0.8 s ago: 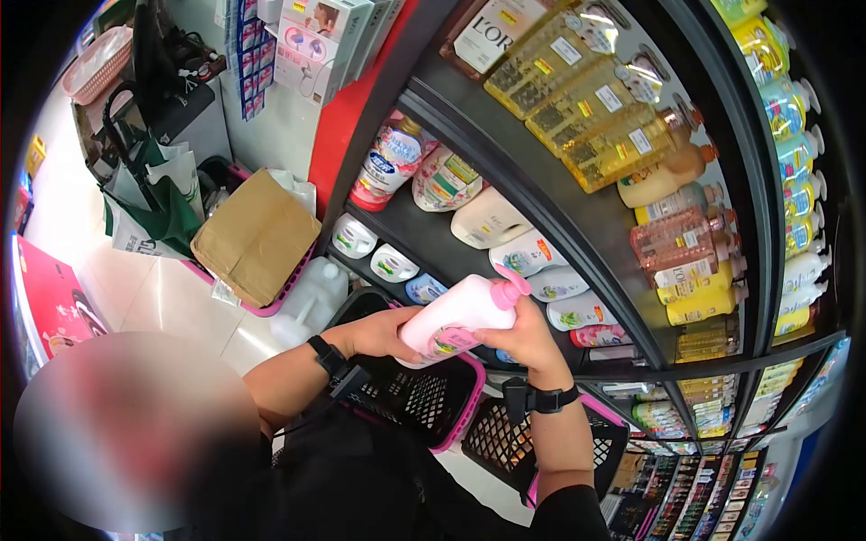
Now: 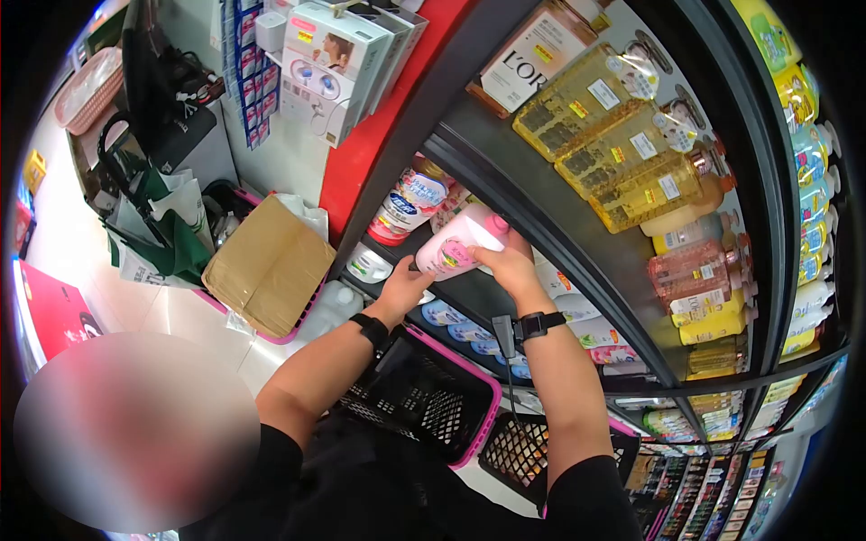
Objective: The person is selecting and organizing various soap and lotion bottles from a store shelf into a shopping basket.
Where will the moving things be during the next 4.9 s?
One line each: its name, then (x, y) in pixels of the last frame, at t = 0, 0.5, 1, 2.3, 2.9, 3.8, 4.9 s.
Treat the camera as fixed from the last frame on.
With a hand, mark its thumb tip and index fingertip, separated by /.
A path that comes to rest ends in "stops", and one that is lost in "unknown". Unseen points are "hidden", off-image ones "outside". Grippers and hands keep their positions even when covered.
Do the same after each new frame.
white bottle with pink pump: hidden hidden hidden hidden (580, 491) hidden (555, 482)
left hand: (434, 274)/(410, 258) (428, 279)/(409, 239) (422, 275)/(413, 240) (420, 273)/(409, 238) (414, 287)/(407, 253) (409, 440)/(399, 442) (370, 438)/(362, 439)
right hand: (470, 250)/(490, 222) (457, 262)/(483, 234) (436, 273)/(457, 258) (438, 288)/(465, 268) (506, 463)/(504, 451) (553, 487)/(561, 479) (559, 489)/(564, 481)

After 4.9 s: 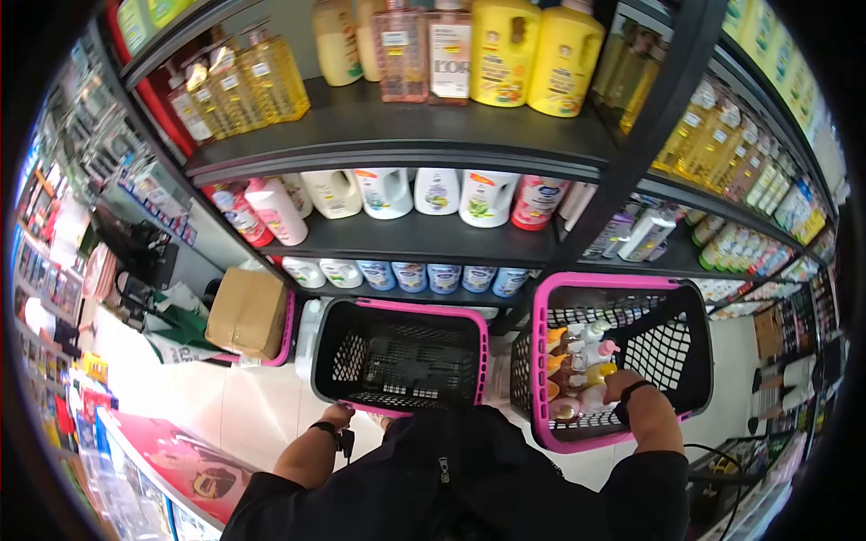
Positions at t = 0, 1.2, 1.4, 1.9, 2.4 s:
white bottle with pink pump: (594, 396) (368, 344) (321, 325) (310, 239) (313, 216)
left hand: (354, 410)/(352, 414) (373, 393)/(385, 341) (327, 370)/(348, 324) (329, 268)/(325, 253) (337, 244)/(320, 231)
right hand: (606, 403)/(613, 390) (367, 316)/(385, 297) (320, 300)/(325, 274) (303, 232)/(314, 211) (305, 202)/(311, 184)

